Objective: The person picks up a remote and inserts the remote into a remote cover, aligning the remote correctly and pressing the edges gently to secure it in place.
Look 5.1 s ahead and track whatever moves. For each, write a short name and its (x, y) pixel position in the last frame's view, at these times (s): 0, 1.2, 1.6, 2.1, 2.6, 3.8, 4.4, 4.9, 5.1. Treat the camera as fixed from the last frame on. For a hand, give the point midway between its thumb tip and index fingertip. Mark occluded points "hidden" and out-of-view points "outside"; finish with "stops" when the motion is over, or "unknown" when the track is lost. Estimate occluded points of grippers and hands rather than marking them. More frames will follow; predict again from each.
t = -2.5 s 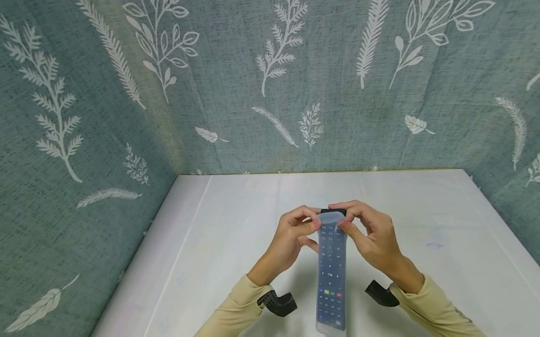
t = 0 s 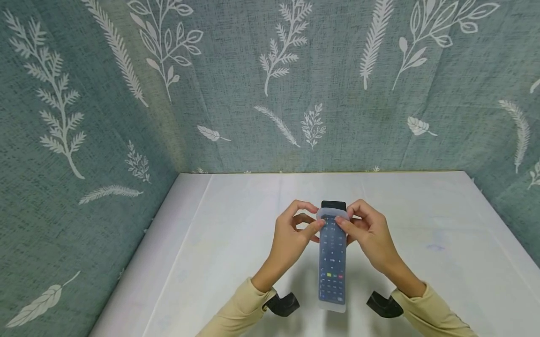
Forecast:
black remote control: (332, 253) (316, 242) (315, 250) (319, 260) (316, 263) (324, 268) (330, 273) (327, 266) (329, 262)
translucent silicone remote cover: (332, 260) (316, 251) (313, 258) (316, 268) (313, 270) (321, 276) (328, 280) (327, 274) (328, 269)
left hand: (313, 216) (311, 213) (318, 222) (319, 231) (318, 233) (325, 236) (329, 240) (325, 235) (325, 232)
right hand: (335, 219) (322, 225) (327, 235) (329, 240) (330, 243) (335, 246) (335, 234) (328, 227) (328, 221)

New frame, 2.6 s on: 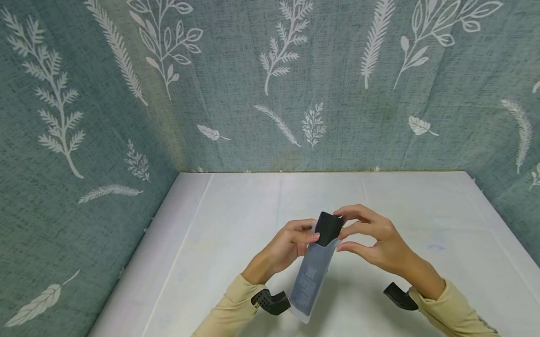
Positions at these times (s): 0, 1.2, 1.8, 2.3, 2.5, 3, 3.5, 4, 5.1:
black remote control: (316, 263) (324, 268) (330, 273) (327, 266) (328, 262) (337, 260) (342, 272) (330, 280) (343, 271)
translucent silicone remote cover: (313, 271) (321, 277) (328, 281) (327, 275) (328, 270) (337, 268) (343, 280) (331, 287) (344, 281)
left hand: (318, 233) (325, 236) (329, 241) (325, 235) (325, 232) (318, 227) (314, 246) (304, 253) (312, 250)
right hand: (330, 244) (335, 247) (335, 235) (328, 227) (328, 221) (331, 215) (325, 221) (318, 231) (327, 222)

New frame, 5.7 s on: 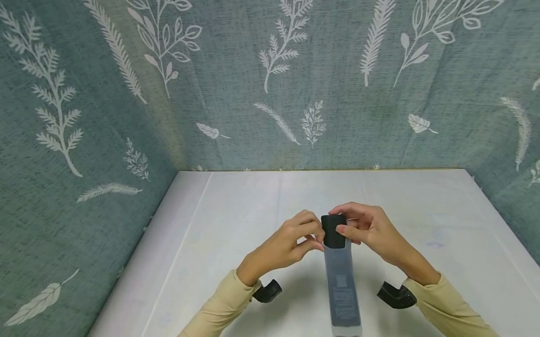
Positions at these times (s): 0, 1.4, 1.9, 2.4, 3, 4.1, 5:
black remote control: (340, 270) (346, 283) (342, 268) (336, 253) stops
translucent silicone remote cover: (341, 279) (347, 290) (342, 277) (335, 261) (333, 265) (337, 265) (340, 265)
left hand: (315, 247) (323, 238) (321, 242) (325, 228) (322, 222) (326, 223) (310, 233)
right hand: (326, 220) (331, 236) (329, 220) (331, 213) (339, 224) (337, 210) (321, 211)

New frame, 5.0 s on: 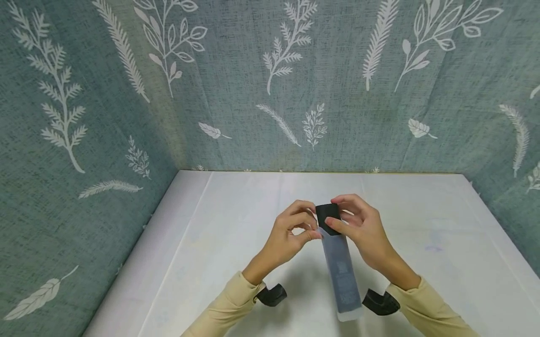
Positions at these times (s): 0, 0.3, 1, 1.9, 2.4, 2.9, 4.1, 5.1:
black remote control: (338, 257) (326, 253) (325, 254) (319, 261) (325, 246) (317, 241) (323, 238) (327, 254)
translucent silicone remote cover: (340, 266) (327, 262) (327, 264) (319, 269) (325, 255) (317, 250) (323, 244) (326, 260)
left hand: (311, 234) (305, 225) (305, 219) (301, 210) (306, 210) (306, 209) (314, 213) (313, 221)
right hand: (322, 212) (317, 209) (315, 213) (303, 227) (312, 216) (316, 215) (327, 206) (329, 225)

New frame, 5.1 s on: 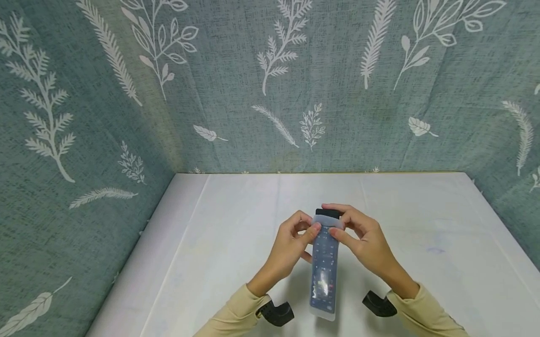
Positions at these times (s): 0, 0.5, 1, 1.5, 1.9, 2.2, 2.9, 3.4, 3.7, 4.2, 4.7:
black remote control: (326, 260) (333, 273) (335, 278) (330, 266) (322, 257) (330, 270) (323, 274) (326, 263) (331, 270) (335, 272) (335, 274)
translucent silicone remote cover: (325, 267) (333, 279) (335, 281) (330, 272) (322, 262) (330, 276) (323, 278) (326, 268) (331, 276) stops
left hand: (311, 226) (313, 235) (316, 236) (312, 230) (312, 230) (313, 232) (310, 228) (311, 228) (313, 231) (316, 230) (315, 221)

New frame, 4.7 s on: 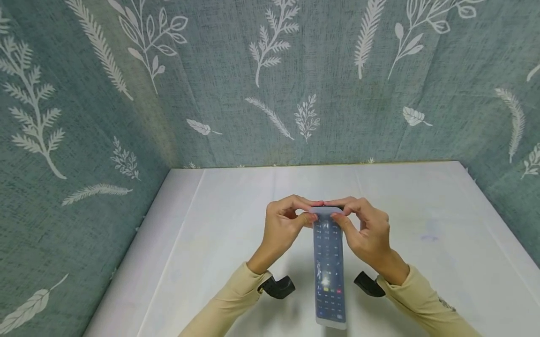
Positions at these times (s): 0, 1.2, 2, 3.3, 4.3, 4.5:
black remote control: (329, 264) (330, 246) (334, 237) (330, 223) (326, 232) (326, 236)
translucent silicone remote cover: (329, 268) (330, 247) (334, 237) (330, 226) (326, 234) (326, 239)
left hand: (310, 213) (312, 189) (313, 185) (319, 197) (311, 197) (312, 200)
right hand: (330, 216) (334, 190) (334, 183) (327, 191) (330, 198) (333, 198)

